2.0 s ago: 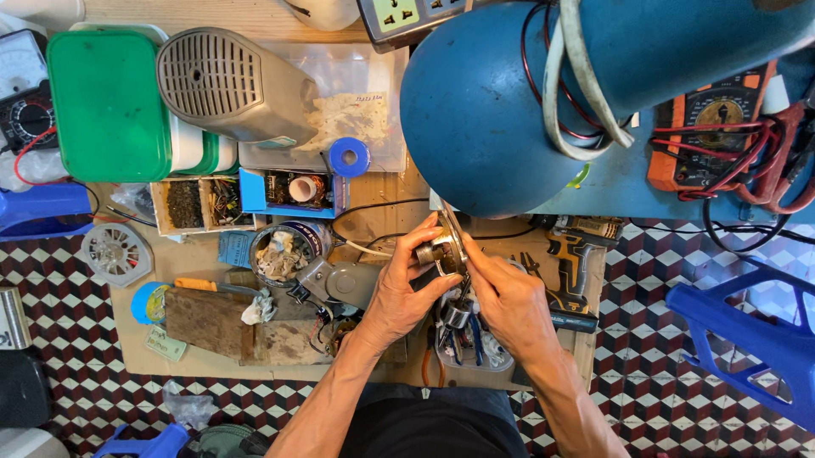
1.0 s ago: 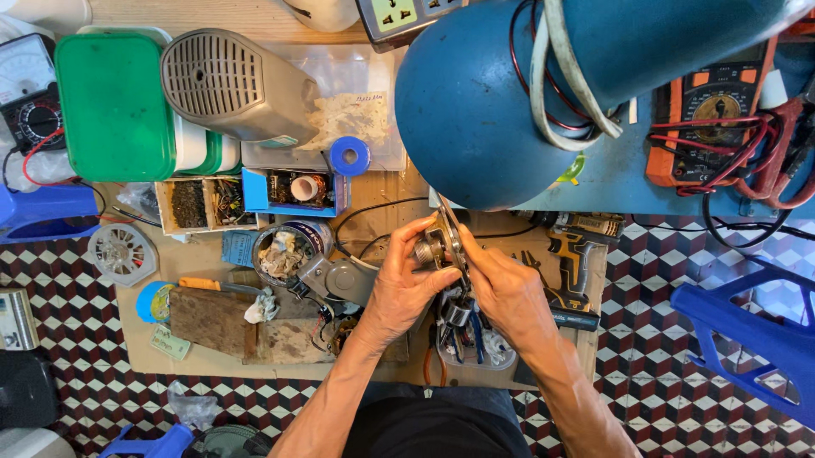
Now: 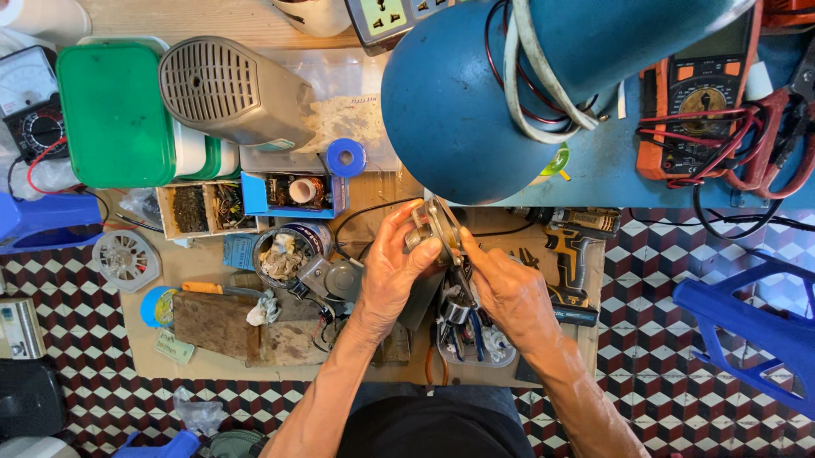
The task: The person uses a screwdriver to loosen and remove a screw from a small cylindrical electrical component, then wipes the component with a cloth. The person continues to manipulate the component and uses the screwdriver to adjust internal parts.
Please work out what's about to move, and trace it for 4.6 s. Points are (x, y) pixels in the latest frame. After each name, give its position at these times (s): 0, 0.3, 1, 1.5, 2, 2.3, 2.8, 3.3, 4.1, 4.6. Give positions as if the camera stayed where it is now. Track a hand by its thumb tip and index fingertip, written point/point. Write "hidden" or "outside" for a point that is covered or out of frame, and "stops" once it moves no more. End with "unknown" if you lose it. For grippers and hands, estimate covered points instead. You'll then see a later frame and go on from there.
round metal motor end housing: (434, 232) (432, 223) (420, 207) (409, 195) (404, 188) (411, 209) (419, 222) (422, 226) (420, 219) (407, 206)
thin metal screwdriver: (456, 224) (455, 221) (452, 212) (439, 192) (454, 212) (448, 217) (449, 222) (446, 217) (452, 222) (460, 212)
left hand: (431, 245)/(421, 204) (420, 226)/(419, 195) (393, 177)/(419, 183) (388, 161)/(411, 167) (404, 195)/(391, 151) (423, 233)/(397, 178) (434, 255)/(406, 203) (438, 257)/(409, 203) (430, 242)/(404, 186) (421, 229)/(393, 176)
right hand: (471, 267)/(460, 223) (473, 259)/(461, 219) (464, 251)/(454, 211) (454, 238)/(444, 198) (462, 254)/(462, 221) (460, 259)/(458, 224) (462, 260)/(457, 223) (461, 260)/(455, 220) (465, 258)/(457, 220) (470, 252)/(468, 218)

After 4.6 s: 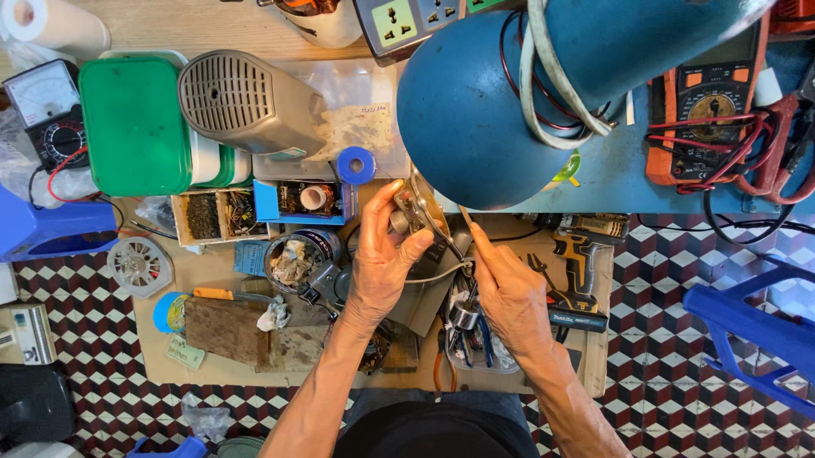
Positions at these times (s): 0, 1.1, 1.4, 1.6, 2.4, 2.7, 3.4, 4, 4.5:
round metal motor end housing: (415, 212) (421, 208) (420, 208) (429, 217) (415, 203) (412, 201) (406, 197) (410, 192) (424, 212)
thin metal screwdriver: (467, 219) (455, 217) (453, 214) (464, 229) (453, 213) (454, 218) (447, 220) (439, 209) (456, 224)
left hand: (429, 236)/(401, 183) (431, 226)/(406, 175) (436, 225)/(408, 173) (447, 244)/(419, 188) (425, 211)/(404, 165) (421, 211)/(403, 168) (400, 190)/(397, 160) (394, 165)/(408, 152) (415, 185)/(432, 186)
right hand: (477, 258)/(475, 225) (469, 259)/(461, 222) (467, 259)/(460, 222) (473, 267)/(466, 229) (471, 258)/(462, 221) (475, 263)/(464, 225) (464, 261)/(452, 221) (454, 249)/(448, 215) (471, 273)/(468, 241)

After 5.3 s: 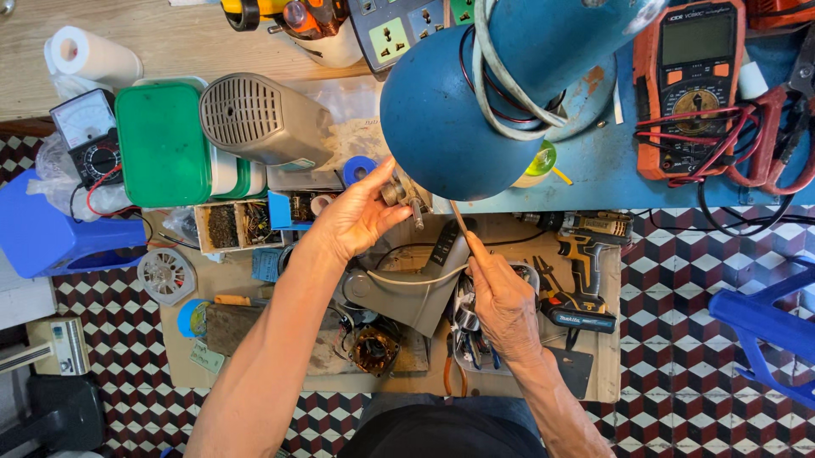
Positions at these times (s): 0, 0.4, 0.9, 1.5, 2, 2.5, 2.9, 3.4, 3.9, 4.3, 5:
thin metal screwdriver: (460, 221) (455, 223) (455, 223) (454, 220) (443, 219) (442, 218) (444, 215) (444, 214) (443, 212) (449, 220) (445, 220)
left hand: (390, 157)/(409, 159) (390, 163)/(405, 161) (387, 173)/(403, 170) (380, 165)/(397, 164) (386, 165)/(400, 165) (389, 160)/(410, 171) (392, 156)/(414, 168) (396, 153)/(416, 169) stops
right hand: (473, 265)/(472, 231) (464, 263)/(464, 229) (465, 262)/(464, 229) (464, 263)/(463, 229) (455, 260)/(451, 225) (457, 261)/(453, 228) (462, 253)/(451, 218) (459, 253)/(450, 220) (457, 249)/(451, 215) (460, 257)/(455, 224) (457, 257)/(454, 224)

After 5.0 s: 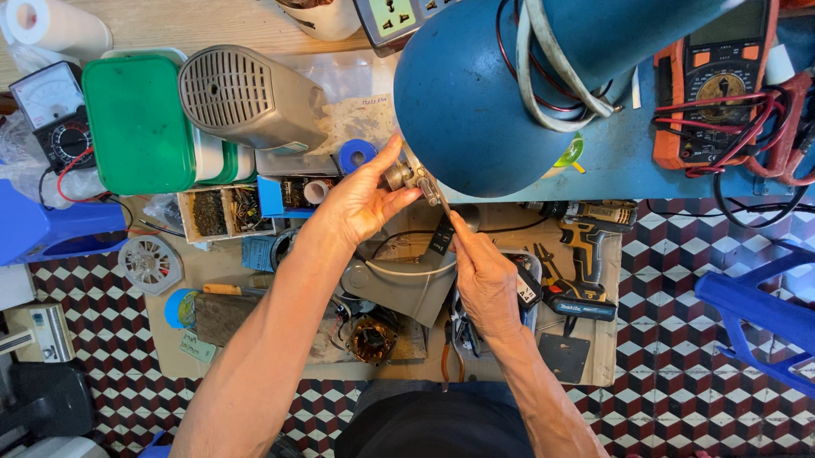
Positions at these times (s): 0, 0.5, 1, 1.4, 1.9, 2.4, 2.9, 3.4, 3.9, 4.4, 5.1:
round metal motor end housing: (407, 173) (408, 173) (409, 174) (409, 173) (411, 168) (414, 169) (414, 165) (417, 162) (423, 162) (356, 291) (357, 342)
thin metal screwdriver: (446, 206) (444, 202) (450, 199) (445, 202) (445, 200) (439, 183) (447, 201) (441, 185) (476, 178) (522, 299) (499, 305)
left hand: (397, 136)/(414, 147) (395, 138)/(414, 144) (395, 134)/(415, 149) (395, 134)/(415, 149) (396, 135)/(417, 150) (398, 132)/(420, 150) (400, 128)/(421, 144) (396, 134)/(419, 148) (414, 154)/(412, 132) (308, 288)/(349, 260) (312, 357)/(349, 324)
right hand: (458, 245)/(455, 211) (456, 238)/(450, 204) (464, 237)/(458, 206) (459, 239)/(452, 208) (454, 231)/(450, 200) (453, 229)/(448, 199) (456, 230)/(451, 198) (456, 227)/(449, 196) (504, 236)/(499, 208) (532, 325)/(534, 300) (505, 317)/(503, 291)

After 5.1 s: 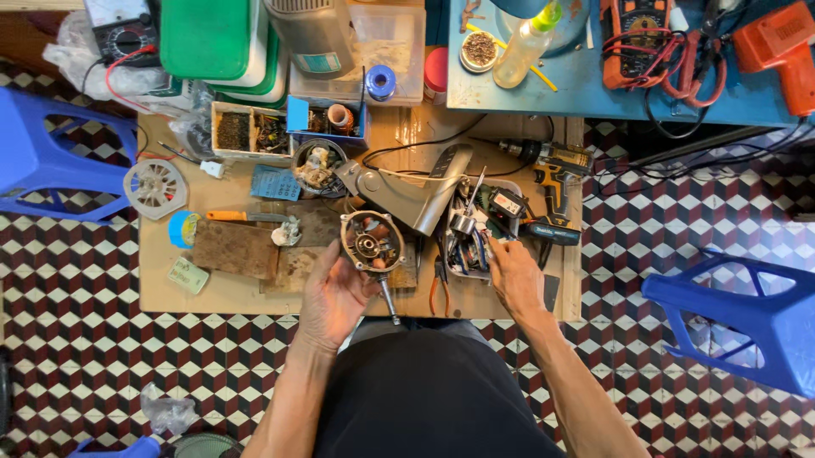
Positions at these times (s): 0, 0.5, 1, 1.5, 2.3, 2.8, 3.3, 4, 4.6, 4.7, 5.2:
round metal motor end housing: (371, 240) (418, 226) (448, 222) (458, 197) (483, 201) (492, 198) (500, 209) (476, 205) (482, 204) (481, 203) (481, 217)
small stained beige cloth: hidden (498, 233) (468, 204) (472, 179) (503, 195) (506, 188) (485, 191) (446, 206) (474, 196) (464, 187) (465, 188)
left hand: (333, 245)/(364, 227) (392, 230)/(408, 199) (438, 237)/(443, 185) (438, 208)/(453, 166) (497, 233)/(467, 155) (492, 238)/(463, 157) (472, 211)/(472, 187) (464, 212)/(455, 184) (471, 201)/(471, 193) (465, 191)/(467, 186) (450, 184)/(454, 190)
right hand: (489, 252)/(488, 230) (491, 250)/(490, 244) (460, 223)/(459, 209) (470, 205)/(478, 176) (536, 194)/(504, 182) (505, 205)/(500, 193) (524, 206)/(517, 203) (475, 225)/(492, 189) (487, 219)/(526, 176) (491, 215)/(525, 177) (496, 220)/(496, 194)

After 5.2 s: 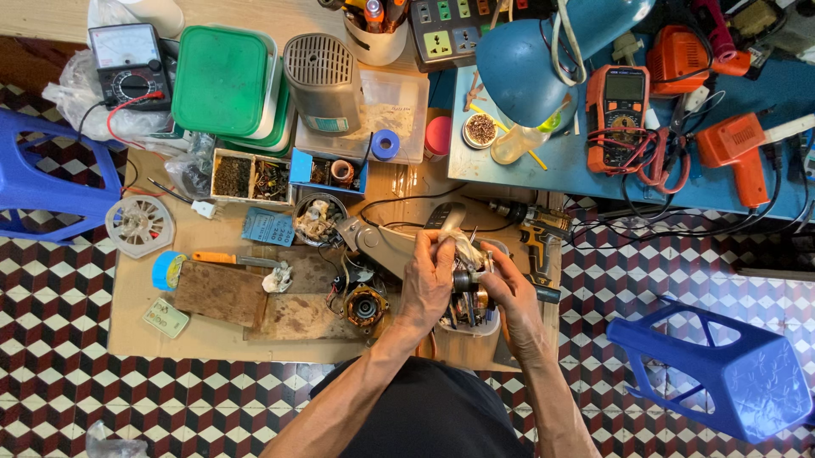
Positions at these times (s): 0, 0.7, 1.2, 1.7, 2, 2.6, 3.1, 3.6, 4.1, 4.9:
round metal motor end housing: (474, 272) (485, 275) (491, 274) (497, 277) (501, 284) (502, 278) (491, 283) (480, 285) (500, 278) (479, 295)
small stained beige cloth: (461, 246) (437, 247) (445, 247) (466, 264) (465, 261) (488, 265) (474, 278) (451, 285) (469, 277) (454, 273)
left hand: (448, 242)/(450, 246) (424, 221)/(447, 242) (438, 237)/(449, 239) (455, 272)/(460, 246) (458, 268)/(454, 253) (466, 297)/(484, 272) (465, 285)/(466, 269) (450, 280)/(455, 290) (465, 295)/(466, 285) (461, 287)/(451, 266)
right hand: (489, 280)/(487, 249) (502, 265)/(478, 252) (521, 259)/(494, 263) (535, 265)/(496, 254) (534, 267)/(495, 255) (530, 257)/(489, 258) (516, 270)/(487, 265) (480, 298)/(497, 243) (521, 291)/(509, 241) (466, 319)/(484, 256)

